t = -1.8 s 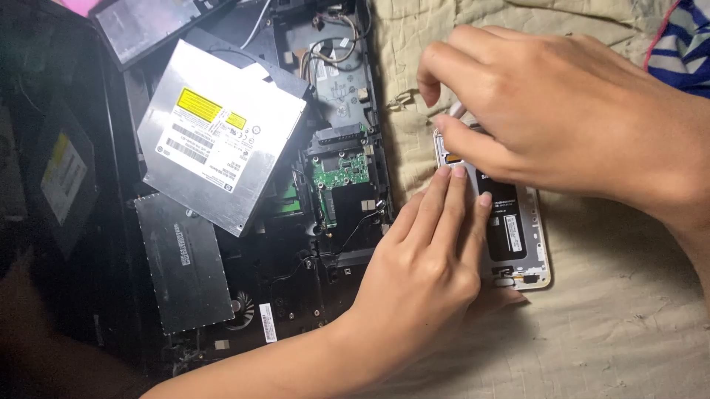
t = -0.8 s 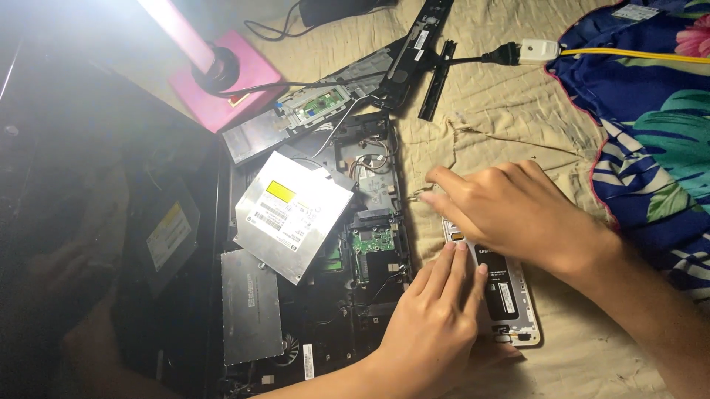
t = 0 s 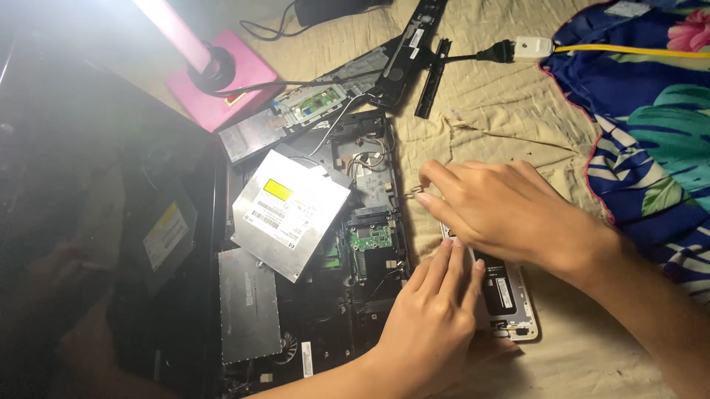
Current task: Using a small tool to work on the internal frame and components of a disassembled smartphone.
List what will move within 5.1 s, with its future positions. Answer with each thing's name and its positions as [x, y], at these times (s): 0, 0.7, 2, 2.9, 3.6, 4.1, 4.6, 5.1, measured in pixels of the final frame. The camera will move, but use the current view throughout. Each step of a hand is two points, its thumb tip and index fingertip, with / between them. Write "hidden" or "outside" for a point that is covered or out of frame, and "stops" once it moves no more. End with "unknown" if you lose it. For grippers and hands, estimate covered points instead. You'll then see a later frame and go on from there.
left hand: [494, 319]/[480, 263] [471, 307]/[480, 261] [472, 306]/[482, 260] [465, 293]/[478, 259] [476, 292]/[473, 256] [480, 295]/[475, 256] [505, 321]/[473, 257] [510, 331]/[474, 256]
right hand: [423, 198]/[435, 187] [447, 197]/[433, 184] [447, 194]/[453, 202] [439, 197]/[455, 201] [440, 189]/[463, 198] [446, 196]/[464, 206] [443, 201]/[464, 203] [455, 208]/[455, 212]

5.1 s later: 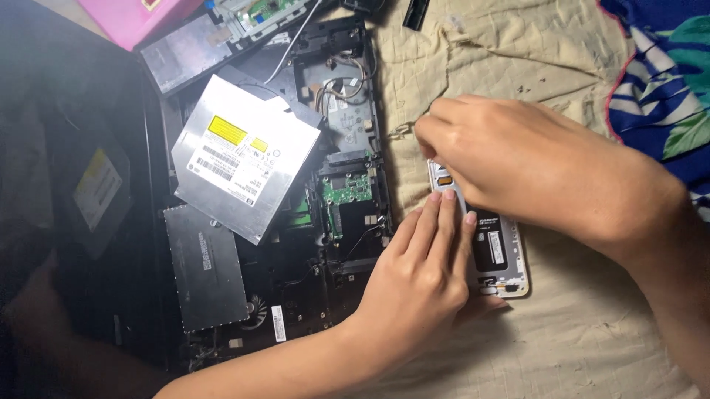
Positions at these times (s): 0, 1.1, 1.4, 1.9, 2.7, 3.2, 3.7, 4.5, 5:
white precision screwdriver: hidden hidden hidden hidden [540, 220] [549, 229] [577, 247] [566, 248] [562, 250]
left hand: [510, 300]/[471, 213] [516, 298]/[473, 213] [460, 245]/[474, 213] [525, 322]/[467, 208] [462, 238]/[464, 239] [467, 227]/[451, 257] [484, 256]/[475, 259] [489, 256]/[489, 252] [489, 258]/[485, 258]
right hand: [452, 155]/[451, 159] [448, 145]/[459, 153] [438, 135]/[441, 134] [440, 130]/[441, 132] [521, 216]/[519, 216] [526, 223]/[525, 221] [555, 240]/[553, 238] [541, 250]/[541, 253] [536, 248]/[530, 251]

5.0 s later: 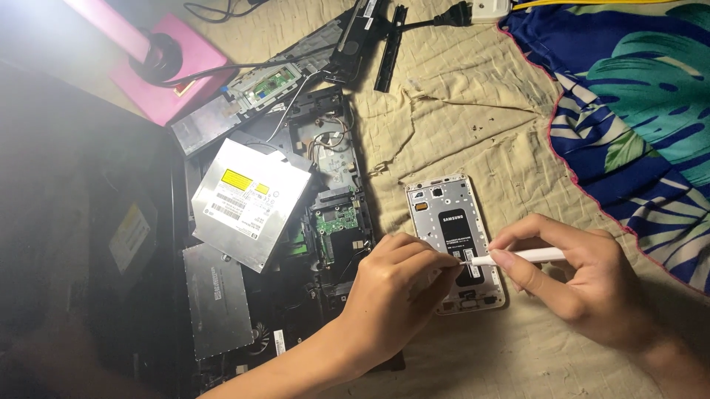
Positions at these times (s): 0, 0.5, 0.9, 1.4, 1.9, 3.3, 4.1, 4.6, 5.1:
white precision screwdriver: [521, 257] [526, 261] [533, 267] [537, 271] [540, 271] [541, 272] [534, 266] [540, 268] [541, 274]
left hand: [458, 270]/[454, 269] [450, 268]/[449, 277] [461, 278]/[457, 280] [471, 288]/[470, 281] [472, 291]/[473, 281] [475, 298]/[476, 283] stops
right hand: [499, 258]/[496, 262] [509, 264]/[505, 264] [514, 269]/[513, 269] [517, 273]/[516, 275] [517, 271]/[516, 271] [519, 279]/[512, 273] [516, 264]/[512, 266] [521, 268]/[518, 268] [517, 277]/[513, 272]

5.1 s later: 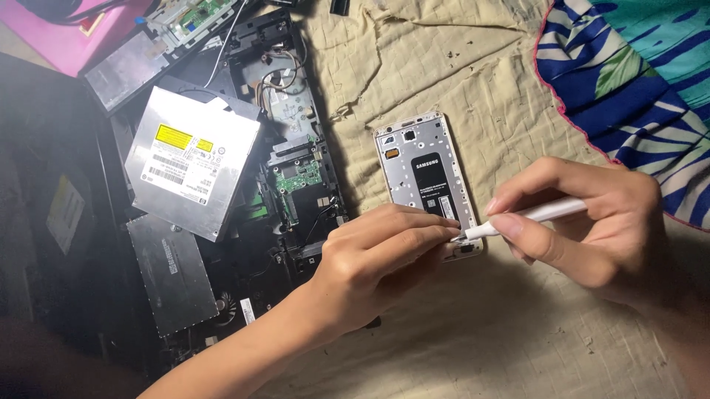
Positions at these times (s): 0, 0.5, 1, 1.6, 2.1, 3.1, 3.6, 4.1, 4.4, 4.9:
white precision screwdriver: [526, 218] [575, 197] [426, 85] [398, 129] [395, 135] hidden hidden hidden hidden hidden
left hand: [447, 250]/[450, 236] [472, 273]/[448, 208] [459, 290]/[479, 229] [452, 278]/[473, 228] [470, 288]/[472, 229] [482, 295]/[474, 227] [468, 282]/[470, 227] [456, 278]/[468, 226] [468, 285]/[472, 226] [471, 280]/[471, 225]
right hand: [500, 224]/[495, 218] [544, 200]/[537, 194] [412, 104]/[392, 103] [391, 144]/[387, 136] [395, 142]/[393, 143] [387, 144]/[369, 136] [368, 141]/[384, 126] [356, 152]/[386, 119] [360, 135]/[379, 119] [367, 129]/[392, 113]

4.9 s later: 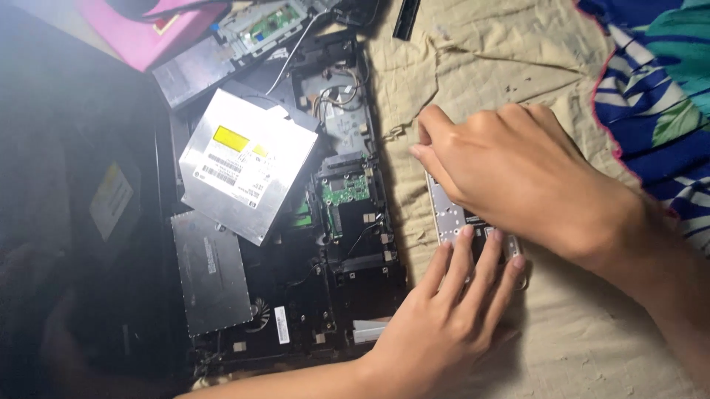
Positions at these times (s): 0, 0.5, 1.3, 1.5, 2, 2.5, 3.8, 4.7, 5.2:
white precision screwdriver: hidden hidden hidden [465, 144] [600, 70] [581, 82] [573, 243] [562, 251] [559, 264]
tiny dark screw: hidden hidden hidden hidden hidden [515, 96] [494, 257] [492, 264] [485, 266]
left hand: [514, 312]/[520, 257] [516, 315]/[521, 257] [520, 311]/[509, 261] [517, 322]/[517, 259] [519, 309]/[525, 261] [518, 288]/[524, 257] [505, 274]/[500, 250] [492, 271]/[492, 268] [456, 262]/[454, 278]
right hand: [423, 150]/[448, 138] [425, 156]/[461, 154] [440, 156]/[438, 171] [446, 151]/[433, 147] [572, 60]/[582, 53] [556, 73]/[566, 71] [548, 254]/[547, 233] [538, 262]/[538, 244] [533, 272]/[534, 256]

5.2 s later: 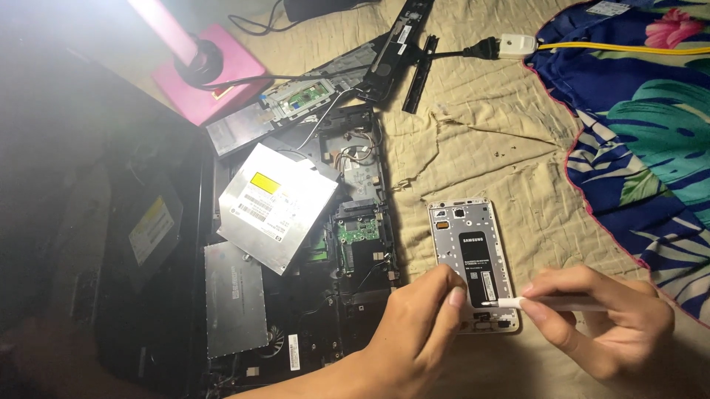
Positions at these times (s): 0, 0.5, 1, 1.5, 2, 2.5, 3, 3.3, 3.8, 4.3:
white precision screwdriver: [548, 304] [552, 303] [554, 308] [545, 293] [542, 295] [553, 325] [551, 305] [592, 260] [456, 244] [457, 241]
left hand: [458, 294]/[456, 310] [487, 311]/[488, 304] [488, 310]/[490, 306] [489, 313]/[492, 303] [483, 310]/[489, 299] [486, 314]/[488, 306] [499, 328]/[495, 305] [493, 330]/[427, 228] outside/[507, 324] outside/[506, 322]
right hand: [526, 311]/[526, 295] [529, 312]/[528, 296] [532, 320]/[532, 300] [534, 292]/[525, 297] [529, 290]/[517, 299] [534, 310]/[527, 306] [529, 305]/[522, 311] [533, 252]/[542, 261] [446, 250]/[463, 246] [448, 252]/[443, 235]

